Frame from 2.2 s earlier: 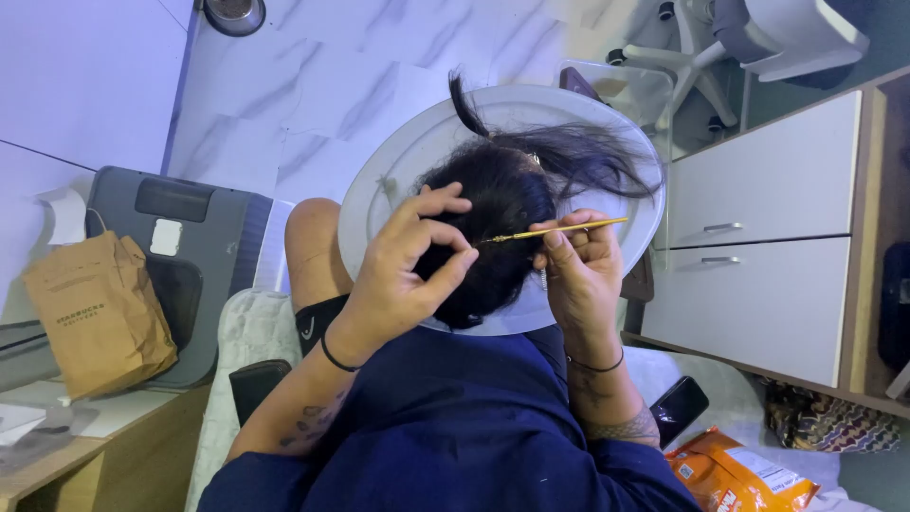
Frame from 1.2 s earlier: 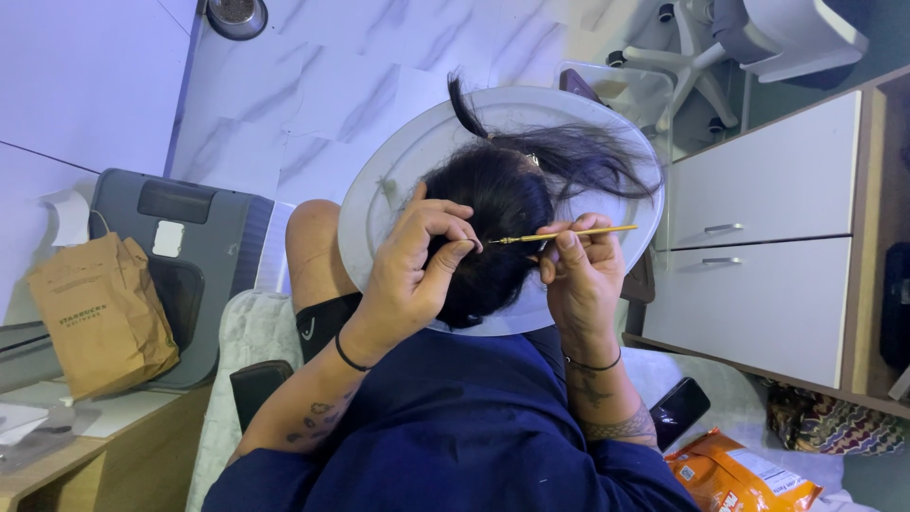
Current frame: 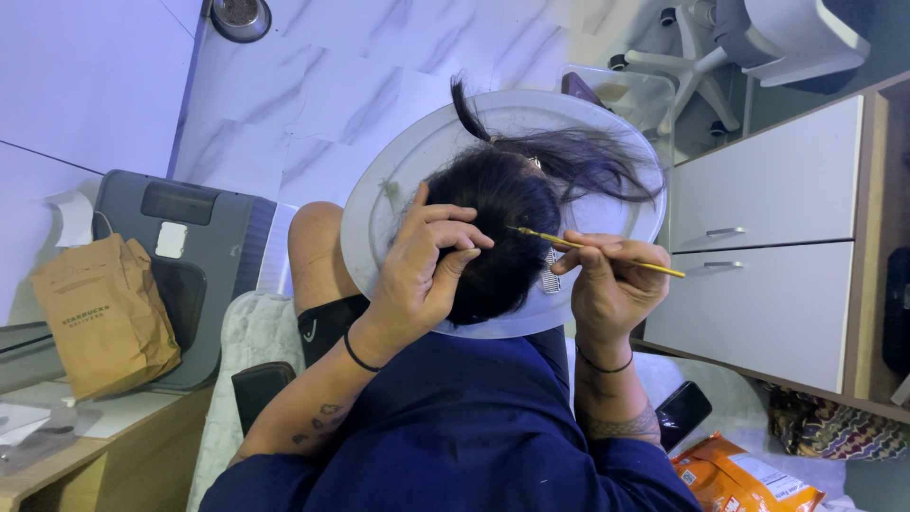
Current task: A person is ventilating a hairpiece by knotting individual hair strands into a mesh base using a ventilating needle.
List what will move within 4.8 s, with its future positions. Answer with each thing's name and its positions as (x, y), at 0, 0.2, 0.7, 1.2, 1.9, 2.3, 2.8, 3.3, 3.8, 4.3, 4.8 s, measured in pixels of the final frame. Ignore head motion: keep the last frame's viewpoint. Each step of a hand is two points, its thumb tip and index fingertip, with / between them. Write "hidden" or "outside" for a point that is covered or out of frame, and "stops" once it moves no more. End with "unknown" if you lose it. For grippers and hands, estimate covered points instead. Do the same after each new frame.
yellow-handled ventilating needle: (597, 253) (604, 247) (712, 215) (573, 250) (573, 236) (570, 242) (554, 228) (553, 231) (552, 233) (558, 234) (559, 237)
left hand: (477, 246)/(473, 253) (479, 248)/(476, 253) (473, 268)/(472, 273) (483, 292)/(480, 304) (485, 291)/(479, 303) (484, 289)/(480, 303) (484, 288)/(478, 301) (462, 249)/(455, 249) (449, 242)/(445, 249) (461, 241)/(458, 248) (461, 244)/(458, 251)
right hand: (590, 250)/(612, 255) (595, 242)/(621, 249) (718, 215)/(716, 219) (566, 253)/(589, 250) (574, 238)/(592, 232) (561, 245)/(585, 244) (556, 224)/(571, 220) (552, 231)/(569, 223) (553, 232)/(571, 225) (565, 229)/(577, 223) (562, 233)/(579, 227)

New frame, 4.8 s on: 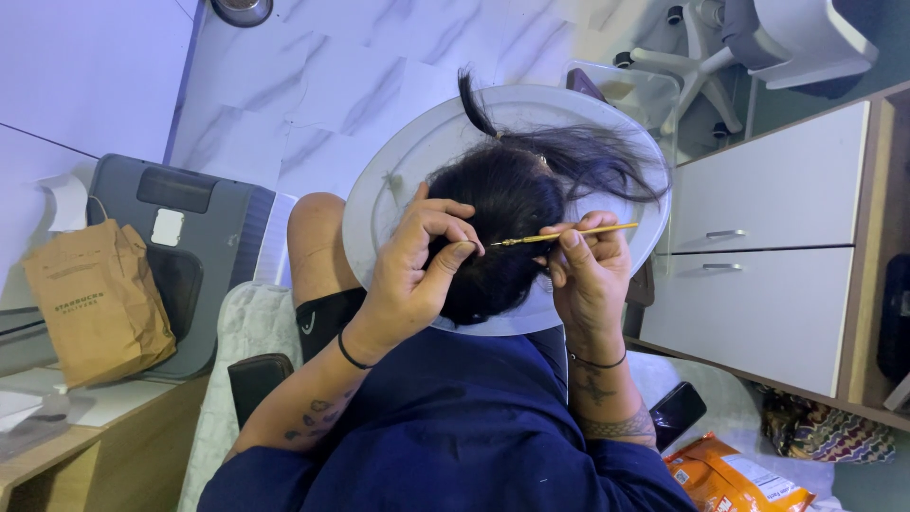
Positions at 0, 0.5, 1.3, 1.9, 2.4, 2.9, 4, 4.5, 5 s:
yellow-handled ventilating needle: (566, 235) (571, 242) (609, 206) (575, 247) (572, 248) (555, 235) (563, 233) (570, 239) (576, 254)
left hand: (470, 240)/(466, 247) (468, 238)/(465, 245) (473, 247)/(466, 254) (497, 295)/(486, 297) (494, 294)/(485, 296) (493, 294)/(484, 293) (466, 244)/(462, 252) (462, 245)/(458, 252) (458, 242)/(458, 249)
right hand: (569, 232)/(586, 225) (572, 238)/(590, 233) (616, 201)/(631, 206) (579, 247)/(598, 238) (572, 249)/(594, 243) (560, 231)/(577, 224) (570, 233)/(592, 225) (577, 233)/(592, 227) (584, 246)/(601, 249)

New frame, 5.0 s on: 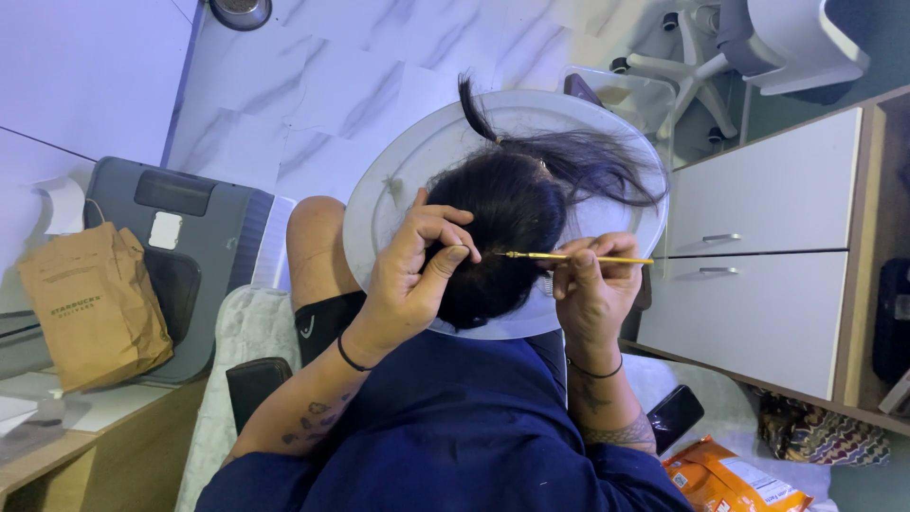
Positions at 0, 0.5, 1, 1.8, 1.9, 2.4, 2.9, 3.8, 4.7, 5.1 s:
yellow-handled ventilating needle: (576, 257) (613, 206) (594, 246) (567, 243) (561, 245) (561, 243) (570, 240) (615, 226) (574, 222) (607, 236)
silver metal comb: (554, 274) (554, 274) (554, 274) (554, 274) (554, 274) (554, 274) (554, 274) (554, 274) (579, 220) (587, 205)
left hand: (460, 246)/(460, 253) (473, 249)/(469, 253) (500, 305)/(488, 305) (501, 305)/(490, 306) (501, 303)/(490, 304) (476, 248)/(467, 250) (477, 247)/(472, 252) (481, 250)/(477, 257) (401, 218)/(401, 224) (386, 245)/(381, 247)
right hand: (585, 249)/(601, 252) (615, 197)/(635, 205) (617, 235)/(610, 238) (574, 241)/(588, 237) (565, 241)/(581, 236) (564, 238)/(580, 235) (580, 237)/(599, 232) (618, 219)/(635, 227) (551, 241)/(568, 223) (594, 243)/(602, 233)

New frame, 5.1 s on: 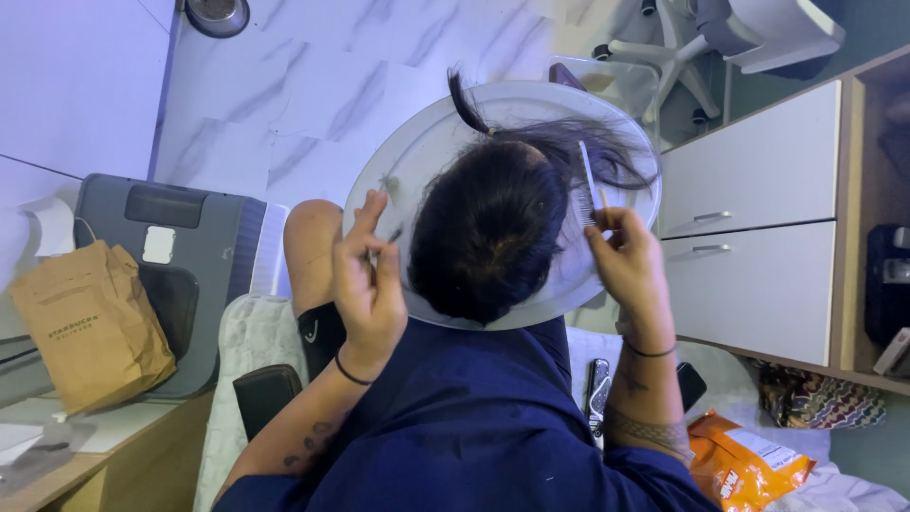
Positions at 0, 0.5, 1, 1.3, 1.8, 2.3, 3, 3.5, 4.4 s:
yellow-handled ventilating needle: (605, 222) (673, 244) (601, 253) (548, 198) (686, 189) (599, 269) (623, 246) (735, 192) (618, 262)
silver metal comb: (589, 192) (608, 205) (511, 242) (477, 166) (583, 126) (520, 218) (526, 217) (629, 199) (523, 242)
left hand: (393, 244)/(388, 246) (529, 294)/(526, 291) (520, 293)/(523, 289) (523, 301)/(525, 293) (522, 294)/(519, 298) (525, 296)/(526, 292) (522, 299)/(527, 291) (520, 296)/(520, 296) (523, 295)/(520, 297)
right hand: (592, 230)/(599, 220) (632, 213)/(637, 207) (575, 227)/(551, 230) (543, 167)/(519, 165) (630, 147)/(634, 148) (577, 229)/(558, 227) (573, 232)/(565, 228) (671, 213)/(657, 196) (564, 266)/(549, 245)

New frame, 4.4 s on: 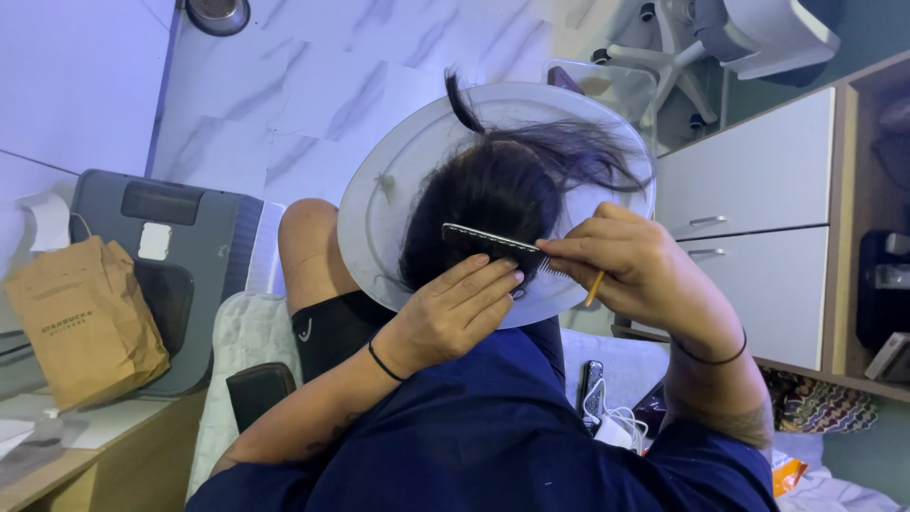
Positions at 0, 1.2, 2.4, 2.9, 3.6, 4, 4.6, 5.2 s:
yellow-handled ventilating needle: (606, 266) (714, 39) hidden (680, 249) (622, 263) (620, 318) (753, 268) (613, 264)
silver metal comb: (509, 246) hidden hidden (582, 230) (520, 243) (530, 311) (665, 220) (509, 244)
left hand: (512, 298)/(510, 300) (505, 296)/(508, 299) (502, 299)/(506, 303) (475, 236)/(483, 229) (460, 228)/(460, 228) (460, 228)/(459, 231) (489, 270)/(495, 275) (509, 317)/(501, 306)
right hand: (553, 269)/(538, 248) outside unknown

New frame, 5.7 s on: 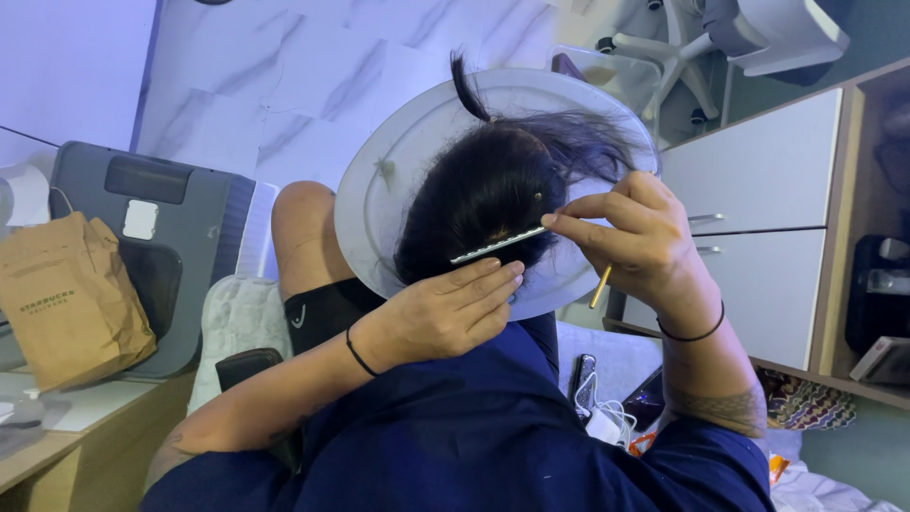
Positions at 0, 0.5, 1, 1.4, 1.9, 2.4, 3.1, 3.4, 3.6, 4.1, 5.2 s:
yellow-handled ventilating needle: (613, 260) (593, 55) (623, 254) (508, 156) (566, 184) (626, 214) (658, 150) (667, 203) (683, 219) (681, 226) (587, 159)
silver metal comb: (512, 240) (513, 238) (514, 235) (438, 172) (462, 7) (527, 196) (560, 96) (565, 172) (579, 196) (574, 215) (502, 133)
right hand: (572, 213)/(549, 222) (602, 3)/(584, 38) (579, 207)/(554, 209) (471, 120)/(458, 134) (499, 12)/(501, 4) (578, 177)/(563, 180) (597, 106)/(593, 99) (618, 175)/(600, 165) (636, 194)/(613, 187) (631, 208)/(607, 199) (542, 130)/(535, 117)

